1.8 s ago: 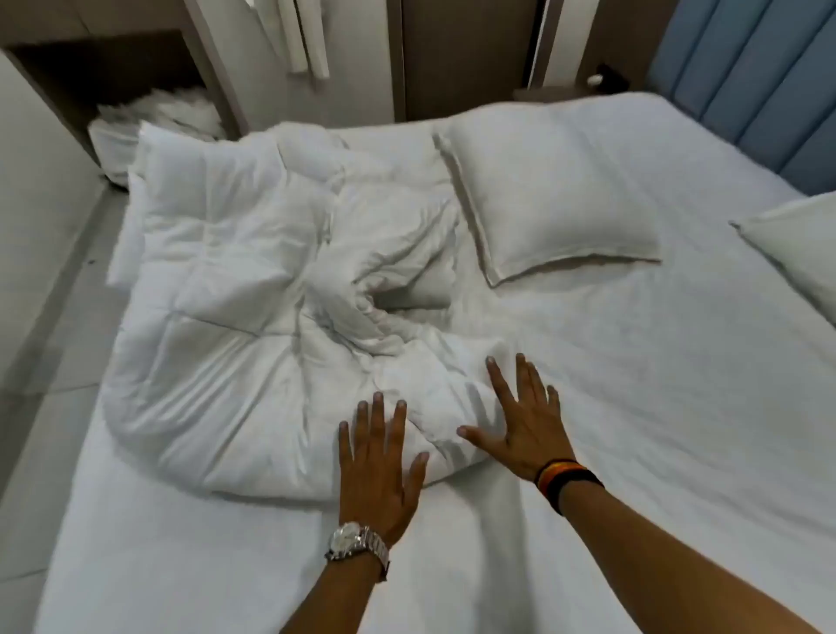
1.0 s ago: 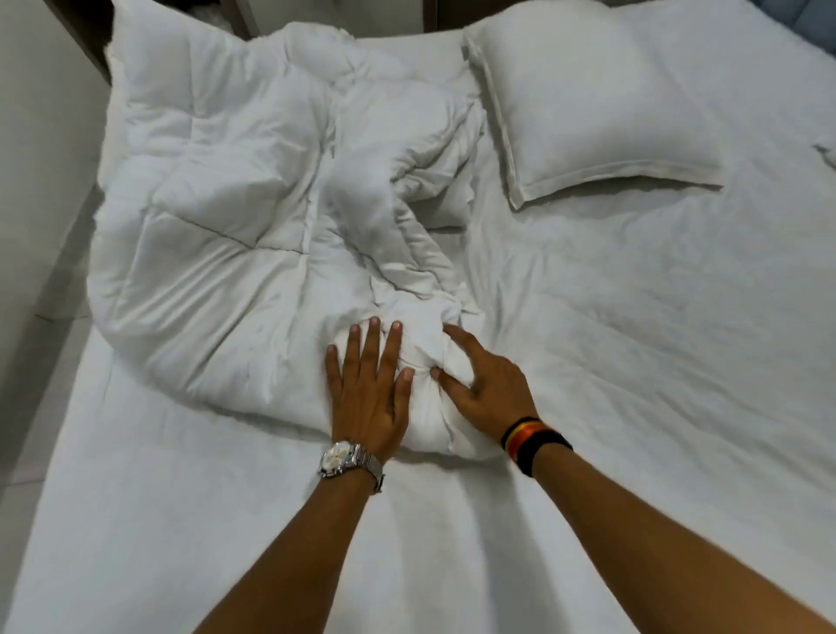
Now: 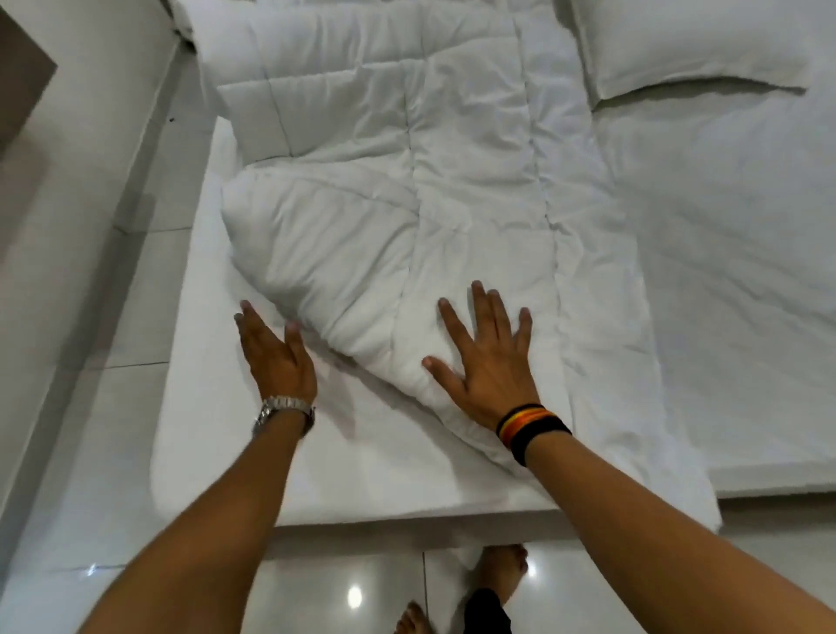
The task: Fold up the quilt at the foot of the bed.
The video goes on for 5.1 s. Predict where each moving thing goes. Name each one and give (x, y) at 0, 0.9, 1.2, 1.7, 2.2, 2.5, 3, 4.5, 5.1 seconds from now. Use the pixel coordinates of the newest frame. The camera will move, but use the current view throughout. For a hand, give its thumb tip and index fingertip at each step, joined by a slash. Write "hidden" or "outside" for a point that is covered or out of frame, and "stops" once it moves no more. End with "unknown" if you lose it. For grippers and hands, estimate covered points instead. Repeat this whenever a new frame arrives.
white quilt: (418, 157) (313, 173) (295, 242) (335, 313) (357, 363) (376, 363) (391, 473) (368, 244) (281, 179)
left hand: (289, 323)/(246, 307) (188, 386)/(152, 363) (159, 453)/(145, 419) (167, 553)/(138, 556) (411, 543)/(392, 483) (423, 537)/(400, 476) (433, 597)/(400, 527) (190, 246)/(156, 245) (196, 211)/(197, 201)
right hand: (430, 359)/(446, 304) (314, 385)/(348, 337) (294, 418)/(329, 364) (341, 556)/(376, 474) (546, 540)/(675, 508) (583, 557)/(613, 524) outside (252, 295)/(290, 259) (232, 263)/(284, 247)

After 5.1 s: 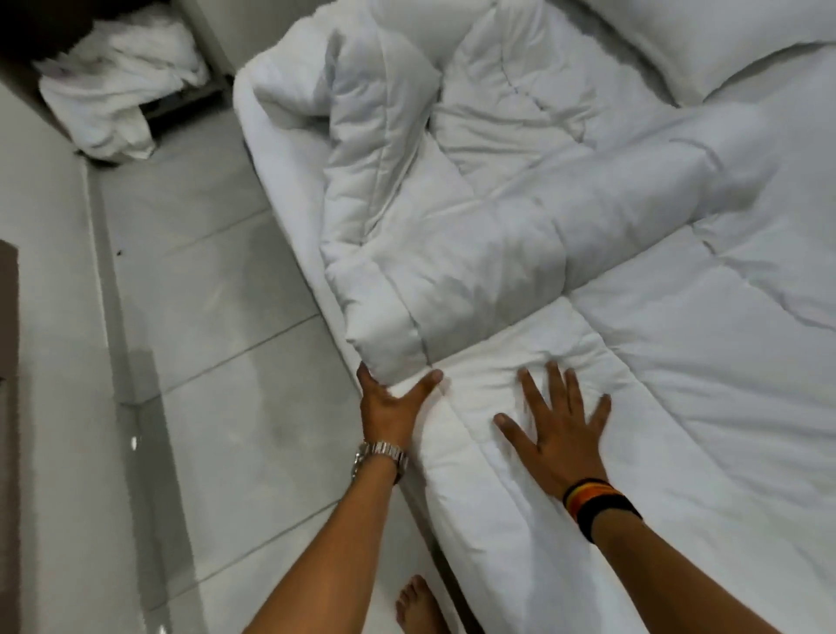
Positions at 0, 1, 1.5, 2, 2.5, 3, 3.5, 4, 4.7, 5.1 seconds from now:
white quilt: (575, 301) (468, 149) (443, 108) (418, 89) (411, 100) (361, 79) (344, 56) (342, 35) outside outside
left hand: (435, 373)/(380, 353) (302, 17)/(275, 5) outside outside outside (319, 39)/(332, 14) (262, 67)/(292, 49) outside outside outside
right hand: (505, 418)/(527, 368) (374, 144)/(410, 122) (377, 51)/(413, 41) (396, 54)/(434, 56) (365, 43)/(401, 41) (285, 46)/(329, 57) (287, 70)/(320, 83) (300, 43)/(323, 57) (381, 2)/(392, 21) outside/(375, 8)

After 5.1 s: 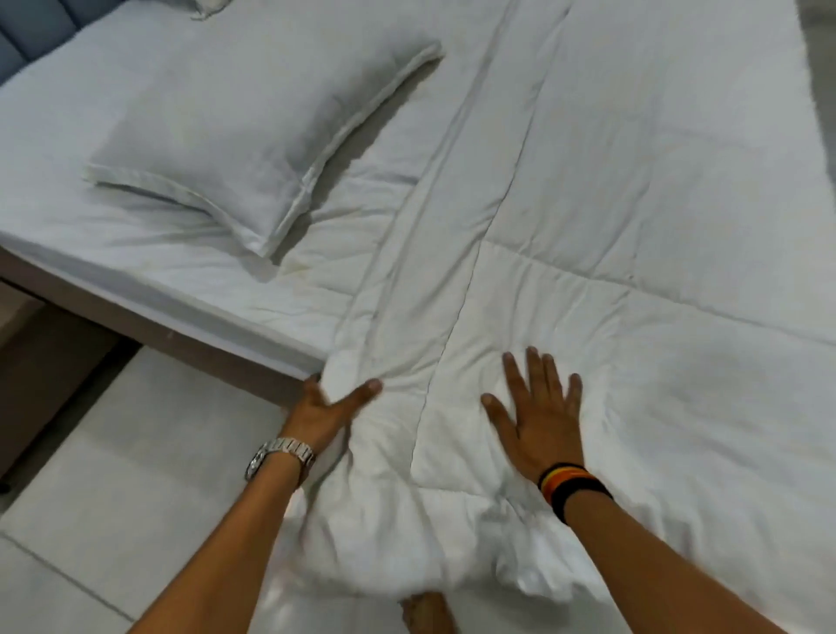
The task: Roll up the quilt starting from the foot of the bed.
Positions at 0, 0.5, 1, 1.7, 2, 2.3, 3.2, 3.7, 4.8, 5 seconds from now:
white quilt: (627, 248) (644, 277) (649, 256) (656, 299) (659, 344) (622, 295) (595, 339) (582, 361) (644, 165) (636, 188)
left hand: (378, 382)/(333, 369) (425, 416)/(342, 367) (369, 369)/(317, 343) (378, 385)/(327, 364) (309, 472)/(257, 447) (329, 485)/(270, 440) unknown
right hand: (493, 394)/(513, 352) (675, 522)/(737, 500) (738, 511)/outside (782, 571)/(818, 580) outside outside unknown

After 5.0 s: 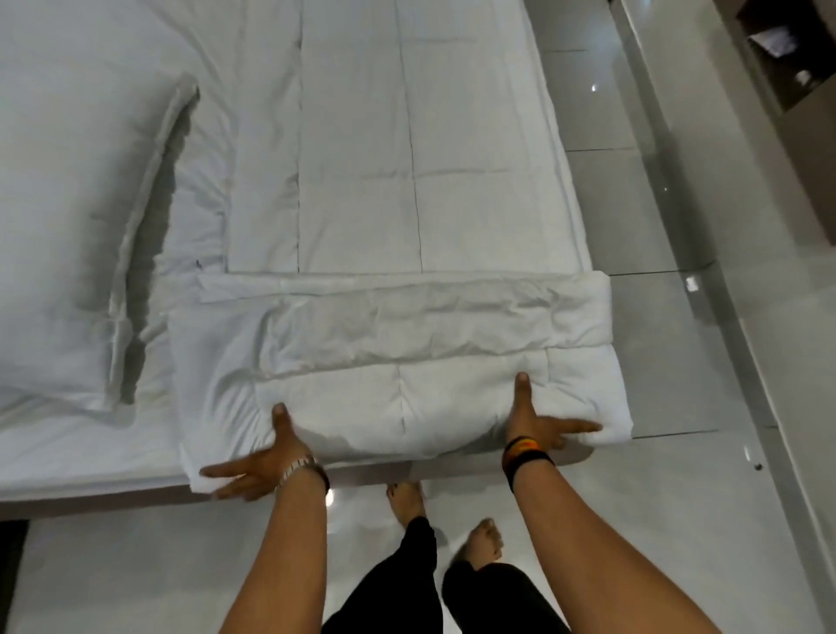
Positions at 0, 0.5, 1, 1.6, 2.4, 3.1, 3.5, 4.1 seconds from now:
white quilt: (405, 235) (430, 274) (449, 399) (408, 222) (415, 257) (455, 435) (424, 247) (410, 219)
left hand: (279, 397)/(213, 471) (299, 444)/(216, 477) outside (288, 322)/(242, 309) (278, 334)/(240, 387) (245, 506)/(178, 560) (283, 342)/(214, 382) (304, 272)/(269, 341)
right hand: (522, 369)/(591, 427) (551, 389)/(615, 400) (577, 562)/(661, 569) (527, 300)/(582, 293) (524, 316)/(604, 298) (601, 397)/(695, 363) (531, 306)/(618, 299) (496, 241)/(582, 254)

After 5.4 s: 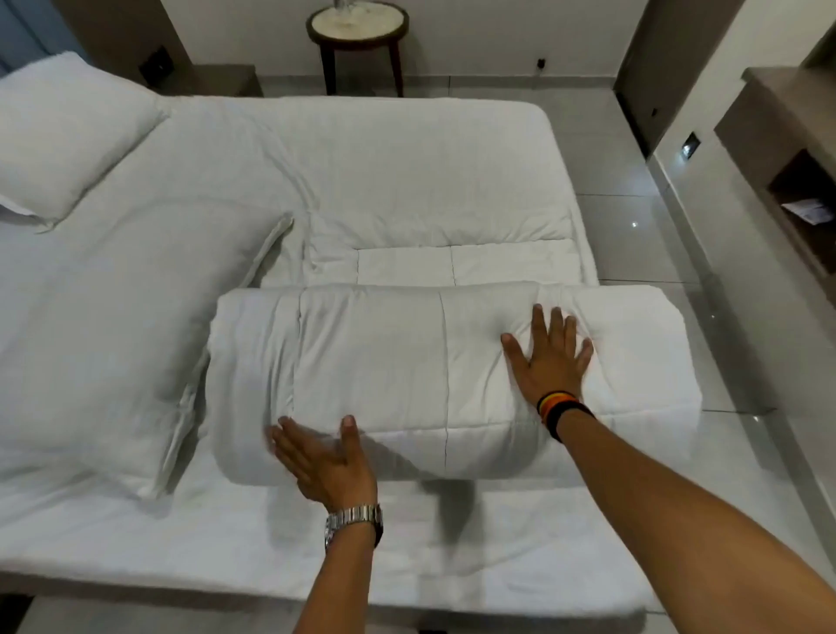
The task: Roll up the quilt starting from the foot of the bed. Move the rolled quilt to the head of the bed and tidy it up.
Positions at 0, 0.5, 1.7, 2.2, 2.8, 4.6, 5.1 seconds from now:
white quilt: (451, 366) (450, 358) (440, 451) (439, 398) (438, 410) (409, 386) (283, 312)
left hand: (347, 412)/(281, 418) (337, 377)/(286, 438) (317, 568)/(241, 603) (397, 394)/(358, 353) (392, 344)/(361, 318) (377, 425)/(357, 474) outside/(16, 409)
right hand: (509, 336)/(541, 309) (535, 358)/(611, 382) (591, 488)/(644, 445) (475, 343)/(508, 310) (461, 338)/(484, 311) (414, 289)/(425, 302) unknown

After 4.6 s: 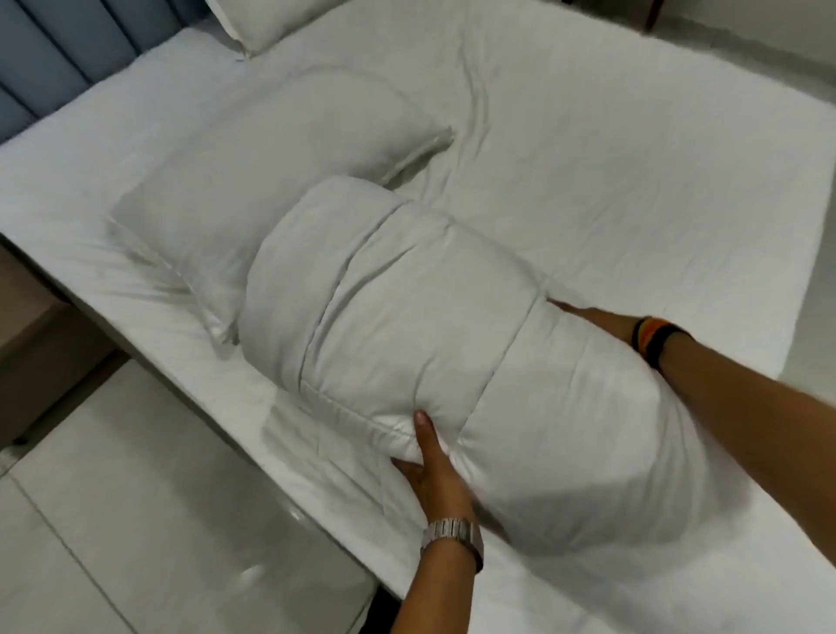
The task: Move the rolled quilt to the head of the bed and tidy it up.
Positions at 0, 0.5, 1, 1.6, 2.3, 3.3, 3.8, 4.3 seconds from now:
white quilt: (477, 366) (393, 231) (201, 138) (127, 37) (172, 128) (139, 102) stops
white striped pillow: (255, 163) (255, 163) (255, 163) (255, 163) (255, 163) (259, 179) (138, 16) (24, 6)
left hand: (420, 411)/(380, 435) (70, 185)/(116, 217) outside outside (49, 61)/(56, 45) (165, 113)/(186, 115) outside outside

